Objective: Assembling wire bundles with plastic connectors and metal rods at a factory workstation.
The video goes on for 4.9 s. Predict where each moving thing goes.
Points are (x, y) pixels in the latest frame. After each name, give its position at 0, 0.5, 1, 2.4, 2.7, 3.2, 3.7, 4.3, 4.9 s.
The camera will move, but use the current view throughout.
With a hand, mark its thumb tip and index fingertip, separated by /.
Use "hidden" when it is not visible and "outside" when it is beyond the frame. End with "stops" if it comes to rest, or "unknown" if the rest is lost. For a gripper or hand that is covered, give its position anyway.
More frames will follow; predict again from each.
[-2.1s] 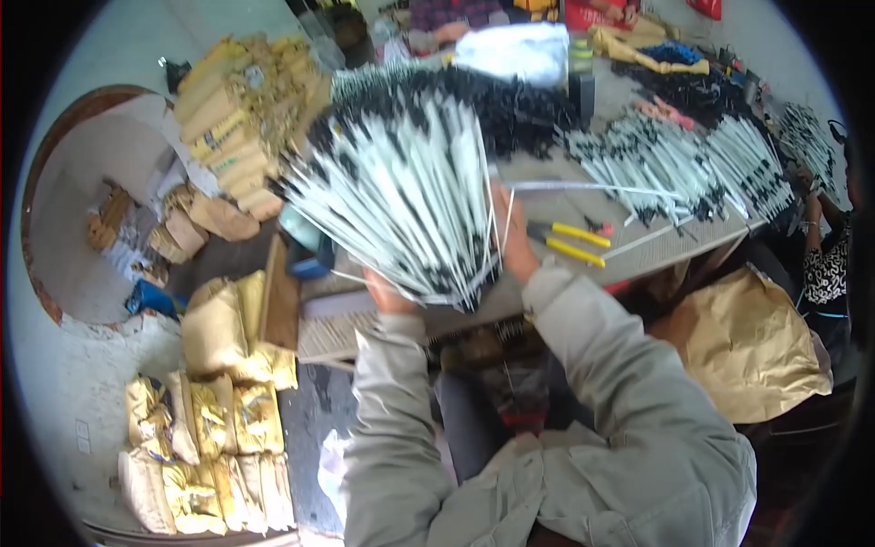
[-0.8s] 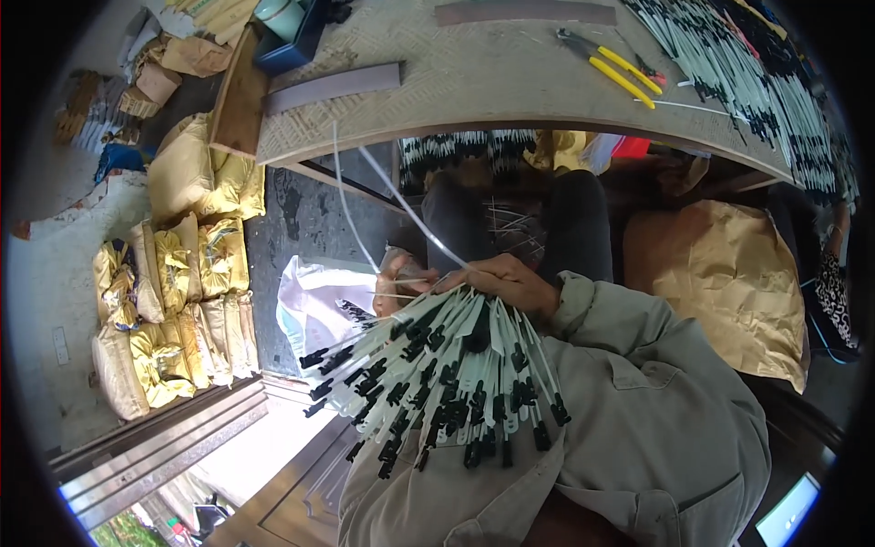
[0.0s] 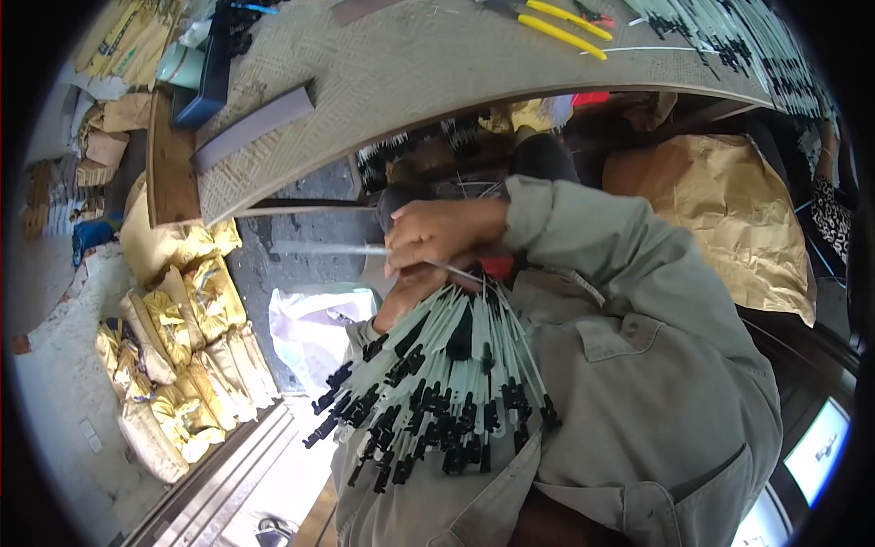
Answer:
large bundle of white rods with black connectors: (437, 372) (429, 358) (423, 316) (256, 191) outside (233, 209) (415, 244) (423, 294) (418, 283)
white tying strap: (410, 257) (431, 224) (420, 177) (451, 83) outside (331, 249) (458, 230) (427, 235) (435, 185)
left hand: (448, 280)/(464, 259) (411, 251)/(452, 253) (440, 12)/(484, 14) (283, 227)/(276, 194) (198, 43)/(216, 20) (304, 154)/(316, 118) (449, 267)/(453, 253) (490, 277)/(492, 268) (463, 249)/(460, 251)
right hand: (401, 269)/(394, 266) (441, 199)/(444, 208) (435, 210)/(414, 216) (412, 158)/(386, 175) outside (339, 231)/(307, 240) (430, 173)/(423, 180) (441, 240)/(440, 243) (443, 194)/(439, 203)

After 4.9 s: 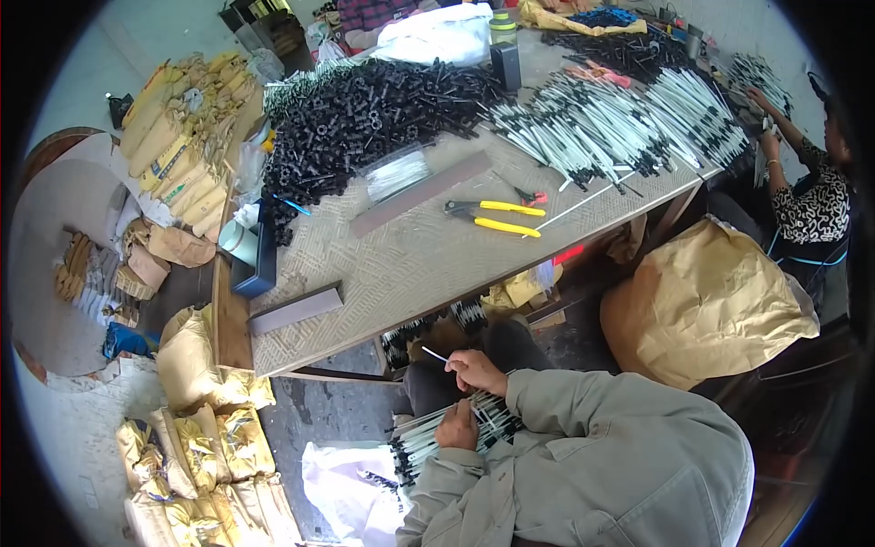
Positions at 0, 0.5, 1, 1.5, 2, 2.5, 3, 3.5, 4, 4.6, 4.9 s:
large bundle of white rods with black connectors: (435, 438) (424, 435) (482, 412) (476, 408) (469, 428) (483, 397) (479, 393) (484, 409) (485, 400) (484, 395) (485, 392)
white tying strap: (444, 360) (466, 362) (452, 383) (437, 378) (460, 381) (467, 383) (449, 370) (455, 371) (457, 379) (456, 374) (459, 382)
left hand: (471, 408)/(468, 410) (467, 398)/(463, 404) (459, 384)/(455, 389) (454, 366)/(448, 358) (468, 385)/(464, 394) (464, 383)/(460, 391) (459, 370)/(461, 378) (463, 372)/(473, 386) stops
right hand: (451, 366)/(449, 373) (474, 371)/(465, 376) (464, 387)/(458, 388) (446, 379)/(441, 378) (462, 431)/(450, 428) (488, 430)/(480, 431) (468, 410)/(457, 413) (473, 407)/(469, 402) (487, 399)/(497, 397) (481, 397)/(489, 389) (490, 418)/(496, 419)

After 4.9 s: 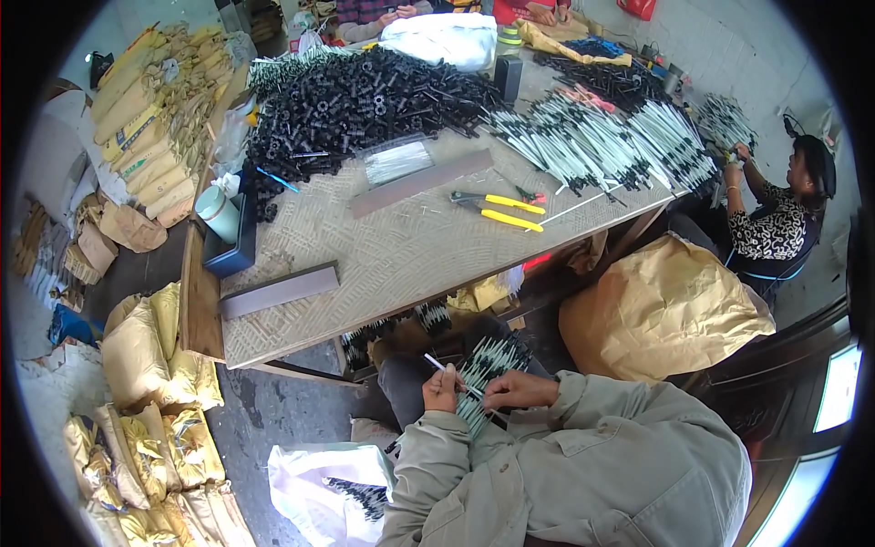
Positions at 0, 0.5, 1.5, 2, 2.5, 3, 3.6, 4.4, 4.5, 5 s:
large bundle of white rods with black connectors: (476, 383) (472, 395) (460, 392) (465, 402) (459, 400) (459, 401) (444, 397) (456, 392) stops
white tying strap: (448, 373) (439, 359) (464, 382) (472, 380) (450, 364) (457, 371) (460, 368) (464, 380) stops
left hand: (449, 365)/(460, 381) (445, 357)/(453, 372) (457, 386)/(452, 382) (464, 388)/(463, 380) (463, 383)/(463, 378) (461, 389)/(448, 382) (460, 390)/(463, 375) (476, 399)/(465, 394) stops
right hand: (485, 408)/(489, 410) (481, 352)/(481, 362) (475, 425)/(479, 416) (489, 363)/(487, 374) (470, 385)/(468, 368) (468, 383)/(468, 383) stops

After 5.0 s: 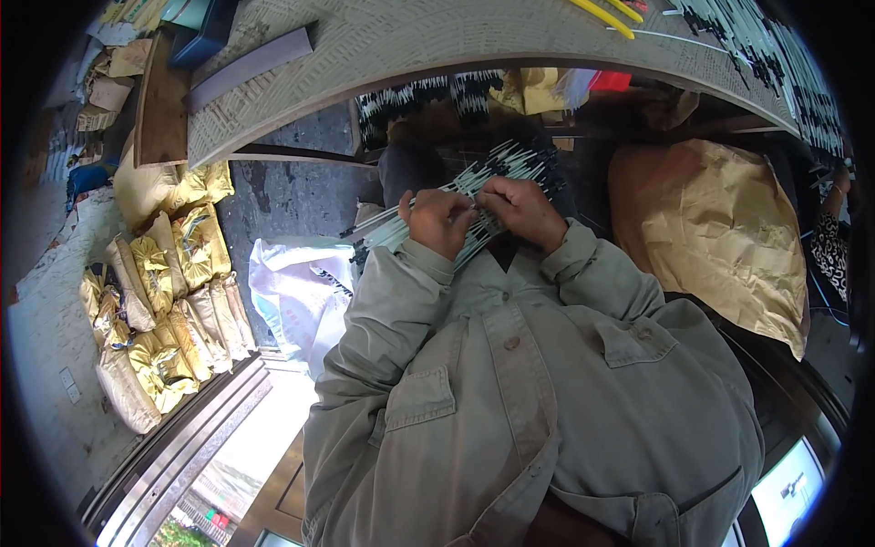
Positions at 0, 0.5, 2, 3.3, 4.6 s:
large bundle of white rods with black connectors: (458, 208) (452, 211) (429, 114) hidden hidden
left hand: (473, 217)/(465, 212) (462, 219)/(462, 216) (436, 237)/(429, 216) (384, 225)/(389, 188) (461, 214)/(461, 205)
right hand: (482, 201)/(481, 202) (479, 197)/(485, 195) (464, 106)/(461, 79) (471, 238)/(473, 232) outside

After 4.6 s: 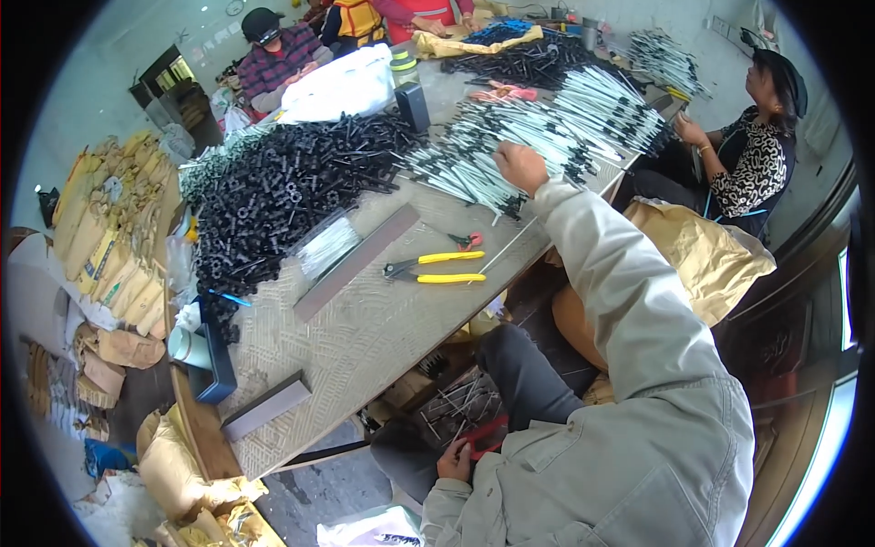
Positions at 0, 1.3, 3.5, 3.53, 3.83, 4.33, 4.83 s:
small bunch of white rods with black connectors: hidden (604, 215) (446, 411) (441, 417) (446, 399) (454, 415) (394, 411)
hinged white rod with black connector: hidden (512, 252) (512, 252) (512, 252) (500, 261) (476, 202) (503, 298)
left hand: (468, 446)/(465, 439) (490, 368)/(483, 346) (421, 396)/(417, 384) (414, 396)/(407, 382) (436, 395)/(423, 371) (426, 392)/(436, 377) (399, 396)/(400, 375)
right hand: (493, 156)/(499, 155) (599, 220)/(587, 220) (496, 378)/(499, 365) (497, 357)/(501, 342) (478, 234)/(499, 222) (497, 220)/(495, 206) (539, 311)/(530, 305)

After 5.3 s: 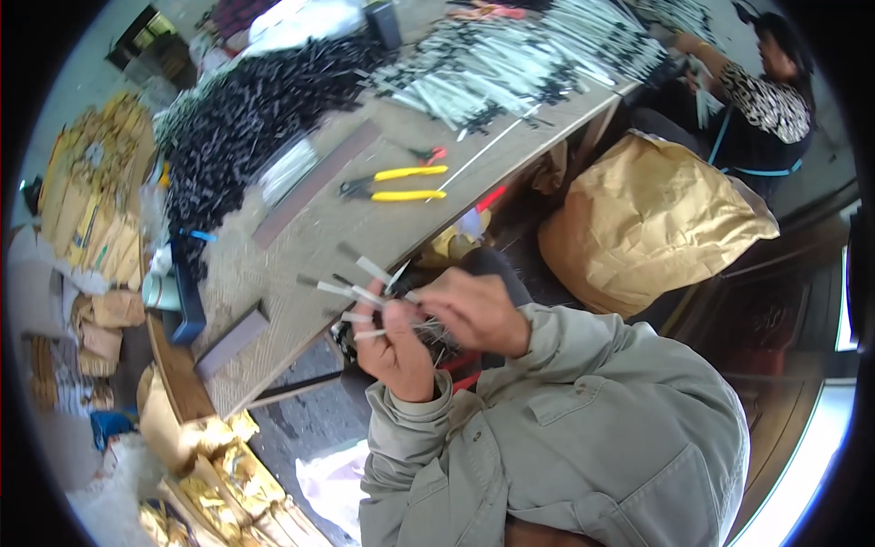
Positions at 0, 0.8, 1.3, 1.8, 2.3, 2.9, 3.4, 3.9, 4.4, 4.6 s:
small bunch of white rods with black connectors: (376, 301) (397, 346) (349, 313) (341, 355) (367, 346) (375, 340) (406, 348) (392, 299) (364, 336) (350, 349)
hinged white rod with black connector: hidden hidden hidden hidden hidden (398, 104) (403, 68) (440, 250) hidden hidden
left hand: (378, 309)/(372, 281) (367, 333)/(387, 322) (319, 293)/(323, 281) (299, 349)/(299, 342) (355, 334)/(382, 329) (364, 328)/(391, 324) (392, 328)/(426, 329) (363, 279)/(387, 257) (325, 314)/(326, 295) (308, 344)/(305, 320)
right hand: (433, 307)/(422, 295) (471, 115)/(480, 111) (459, 307)/(454, 300) (438, 95)/(449, 92) (429, 72)/(431, 73) (417, 107)/(424, 103) (429, 70)/(435, 69) (473, 276)/(478, 283) (425, 181)/(424, 184) (411, 81)/(419, 75)

